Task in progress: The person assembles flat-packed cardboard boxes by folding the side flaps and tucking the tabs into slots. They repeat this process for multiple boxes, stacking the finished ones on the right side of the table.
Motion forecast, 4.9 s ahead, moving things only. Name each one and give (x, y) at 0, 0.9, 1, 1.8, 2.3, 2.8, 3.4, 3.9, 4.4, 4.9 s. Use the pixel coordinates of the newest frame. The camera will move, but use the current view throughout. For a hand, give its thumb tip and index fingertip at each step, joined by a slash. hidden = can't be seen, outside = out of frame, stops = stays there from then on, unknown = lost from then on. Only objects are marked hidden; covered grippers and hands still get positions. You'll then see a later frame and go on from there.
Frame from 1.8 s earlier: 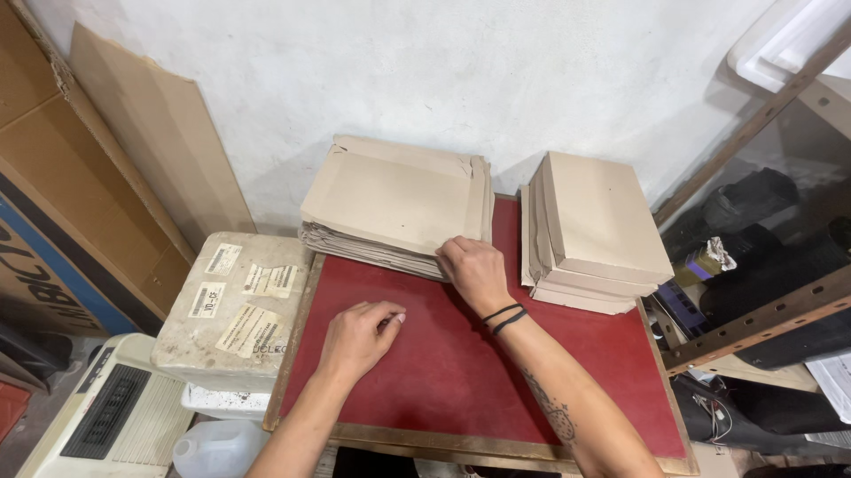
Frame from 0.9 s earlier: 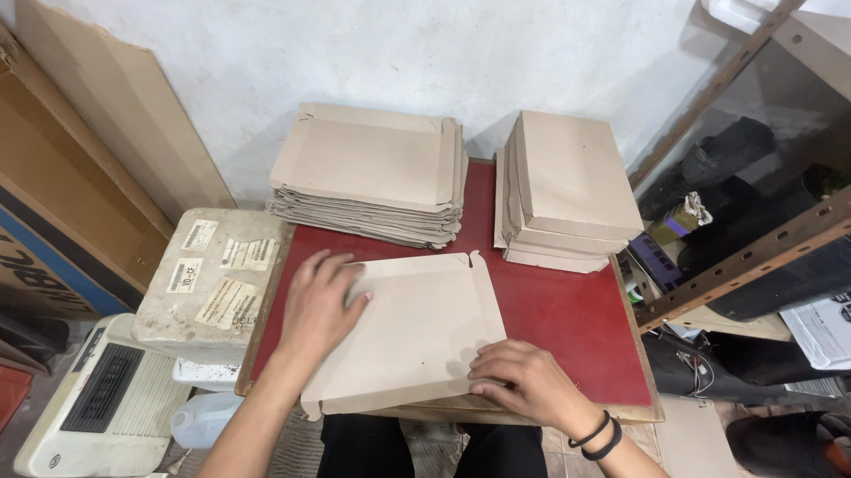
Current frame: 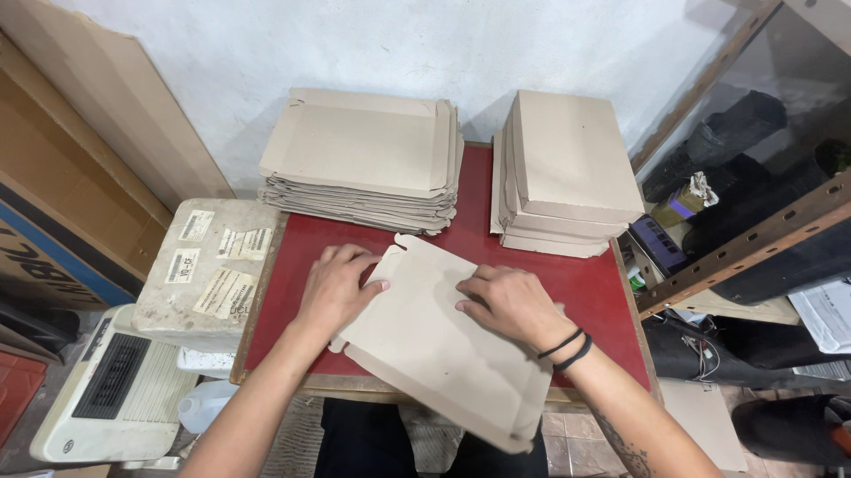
brown cardboard box half: (445, 339) (403, 358) (403, 358) (395, 355) (384, 324) (388, 326) (388, 328) (386, 331) (382, 329) (395, 327)
left hand: (382, 286)/(379, 261) (422, 260)/(437, 263) (422, 260)/(437, 263) (433, 279)/(429, 277) (458, 345)/(462, 340) (438, 275)/(443, 249) (437, 269)/(438, 269) (439, 268)/(439, 268) (446, 277)/(440, 278) (440, 329)/(437, 310)
right hand: (464, 304)/(462, 291) (460, 257)/(451, 250) (459, 259)/(449, 252) (459, 266)/(461, 264) (466, 267)/(468, 261) (470, 263)/(466, 252) (469, 264)/(462, 259) (462, 265)/(463, 265) (463, 271)/(465, 266) (485, 302)/(494, 311)

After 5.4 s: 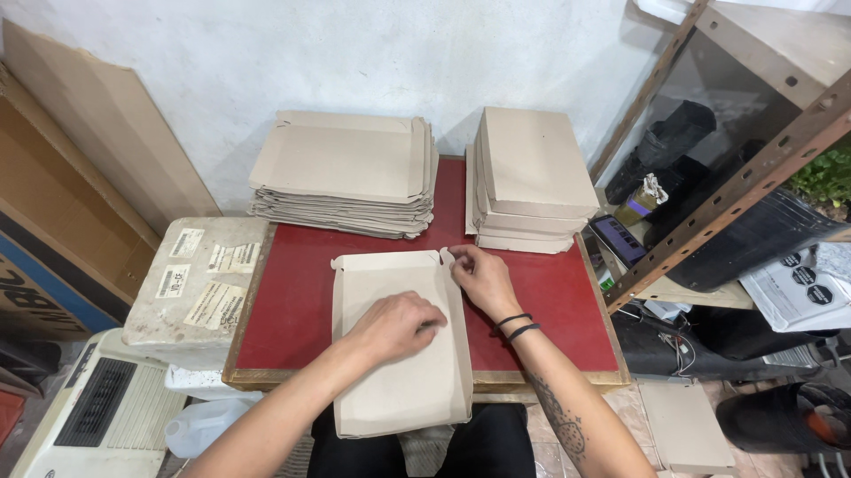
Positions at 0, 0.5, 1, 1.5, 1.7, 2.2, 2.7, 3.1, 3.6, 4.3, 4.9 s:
brown cardboard box half: (399, 343) (399, 332) (401, 335) (399, 333) (398, 333) (398, 330) (367, 330) (381, 318) (391, 320) stops
left hand: (432, 331)/(438, 327) (428, 269)/(427, 250) (421, 264)/(423, 262) (422, 264)/(427, 264) (424, 261)/(425, 262) (428, 261)/(428, 258) (440, 311)/(434, 299) (449, 326)/(452, 320) (439, 270)/(440, 266) stops
right hand: (456, 269)/(452, 253) (459, 266)/(456, 253) (464, 262)/(460, 257) (451, 260)/(448, 256) (451, 260)/(450, 256) (443, 259)/(443, 253) (462, 290)/(457, 279) (463, 270)/(460, 260) (469, 269)/(464, 261) (457, 267)/(453, 265) (460, 268)/(455, 259)

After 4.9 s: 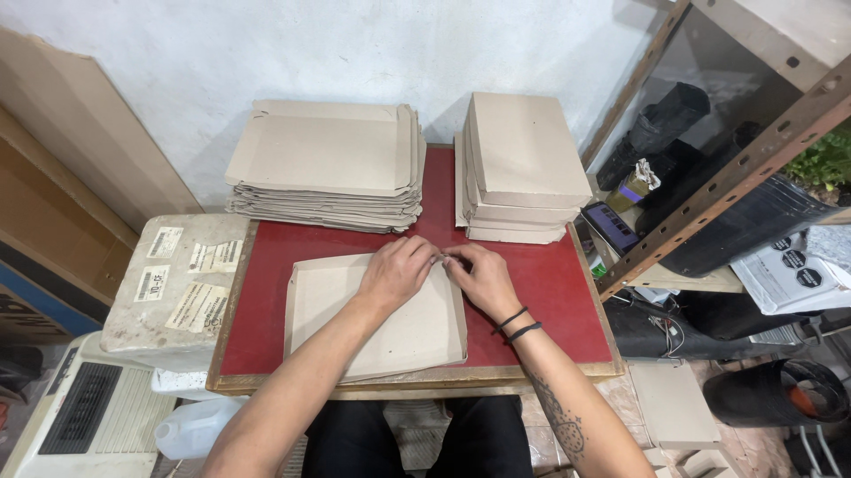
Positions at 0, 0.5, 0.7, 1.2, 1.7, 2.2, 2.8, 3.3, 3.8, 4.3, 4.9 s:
brown cardboard box half: (378, 319) (403, 330) (439, 327) (533, 320) (564, 317) (575, 310) stops
brown cardboard box half: (323, 149) (323, 149) (323, 149) (323, 149) (323, 149) (323, 149) (323, 152) (315, 181) (341, 275) (363, 320) (353, 316)
left hand: (432, 260)/(430, 256) (384, 262)/(394, 245) (397, 272)/(400, 242) (404, 283)/(410, 259) (385, 290)/(390, 283) (389, 290)/(391, 284) (383, 283)/(388, 279) (379, 281)/(384, 279) (354, 295)/(354, 272) (359, 329)/(360, 306) (399, 256)/(405, 241)
right hand: (449, 261)/(444, 252) (461, 271)/(458, 256) (478, 272)/(478, 258) (498, 319)/(500, 293) (526, 306)/(525, 286) (408, 239)/(404, 222) (384, 201)/(376, 196) (379, 224)/(382, 219) (402, 329)/(398, 325) (431, 296)/(426, 280) (443, 257)/(439, 239)

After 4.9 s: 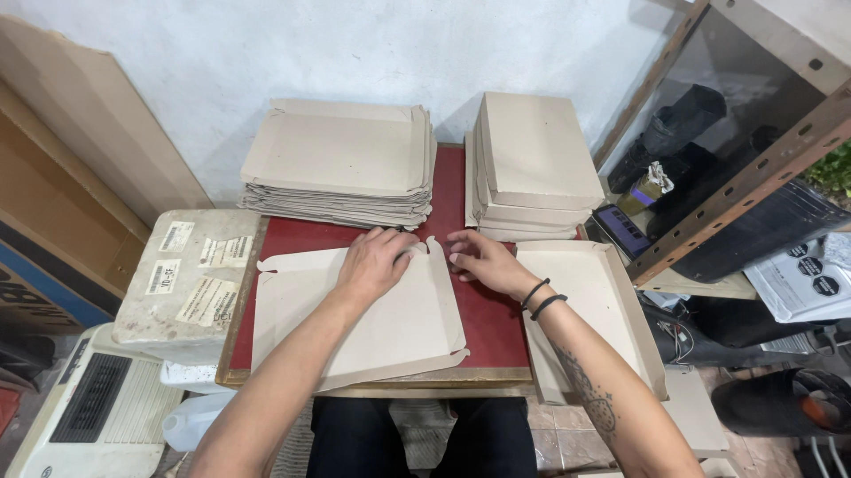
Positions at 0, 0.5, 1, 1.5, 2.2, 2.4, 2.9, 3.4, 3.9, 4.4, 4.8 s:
brown cardboard box half: (362, 316) (357, 318) (354, 319) (348, 318) (371, 347) (370, 334) (378, 332) (378, 333) (364, 331) (357, 332) (373, 324)
left hand: (409, 257)/(415, 242) (411, 257)/(410, 254) (413, 256)/(409, 254) (399, 290)/(388, 283) (400, 343)/(412, 330) (403, 298)/(414, 278) (409, 254)/(412, 247) (410, 252)/(408, 253) (417, 256)/(409, 257) (413, 299)/(408, 290) (420, 288)/(419, 285)
right hand: (453, 258)/(448, 240) (433, 252)/(428, 247) (426, 250)/(424, 251) (441, 282)/(436, 269) (433, 267)/(431, 251) (440, 263)/(437, 248) (448, 252)/(441, 245) (426, 252)/(426, 251) (430, 256)/(435, 255) (445, 288)/(450, 284) (447, 262)/(441, 253)

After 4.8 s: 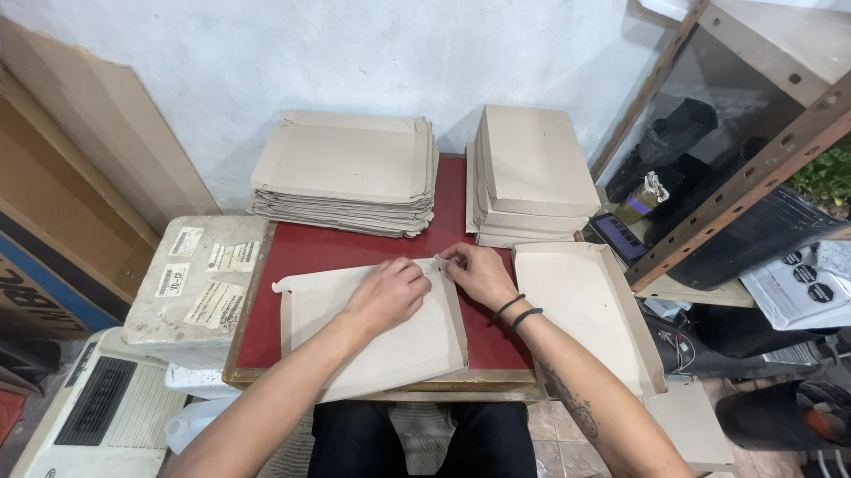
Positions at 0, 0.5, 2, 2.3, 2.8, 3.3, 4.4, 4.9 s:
brown cardboard box half: (374, 327) (376, 311) (381, 340) (389, 343) (389, 343) (388, 343) (388, 353) (423, 319)
left hand: (420, 293)/(419, 290) (430, 262)/(429, 261) (420, 315)/(423, 312) (411, 277)/(417, 267) (407, 265)/(414, 267) (408, 261)/(408, 265) (388, 267)/(397, 264) (384, 279)/(389, 272)
right hand: (447, 267)/(441, 258) (456, 264)/(450, 259) (444, 272)/(441, 258) (442, 260)/(434, 254) (444, 262)/(437, 257) (430, 269)/(434, 268) (446, 291)/(445, 272) (495, 284)/(501, 257)

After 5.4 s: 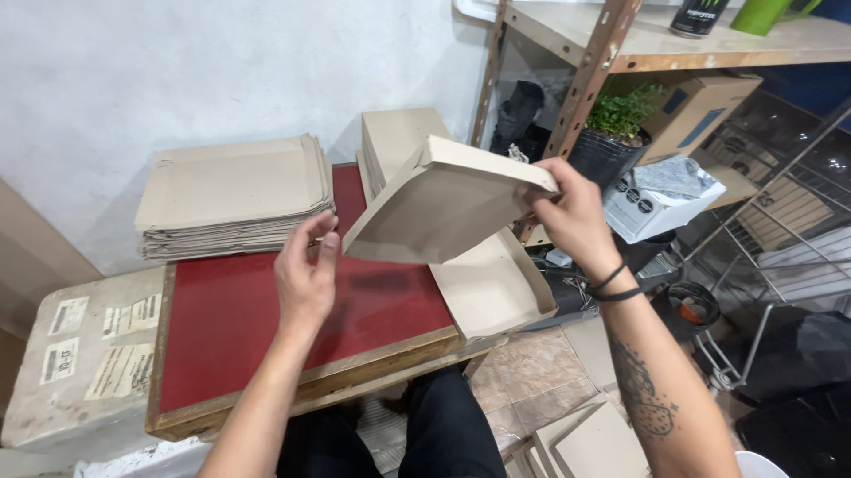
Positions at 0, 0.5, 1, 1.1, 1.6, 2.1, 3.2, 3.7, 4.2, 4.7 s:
brown cardboard box half: (488, 281) (482, 276) (472, 296) (472, 296) (474, 306) (476, 336) (476, 342) (471, 345) hidden hidden
brown cardboard box half: (445, 206) (525, 210) (503, 214) (505, 219) (490, 252) (479, 271) (486, 274) (486, 271) (476, 270) (472, 270)
left hand: (331, 233)/(330, 215) (485, 346)/(486, 329) (451, 370)/(457, 363) (449, 369)/(455, 362) (449, 367)/(454, 360) (442, 348)/(437, 343) (455, 340)/(452, 337) (451, 339)/(447, 340) (415, 327)/(407, 305) (426, 321)/(410, 289)
right hand: (532, 194)/(523, 173) (605, 215)/(600, 196) (583, 237)/(577, 219) (584, 243)/(573, 226) (574, 275)/(549, 251) (553, 314)/(527, 299) (541, 345)/(524, 313) (528, 363)/(515, 331) (504, 354)/(501, 326) (493, 351)/(494, 321)

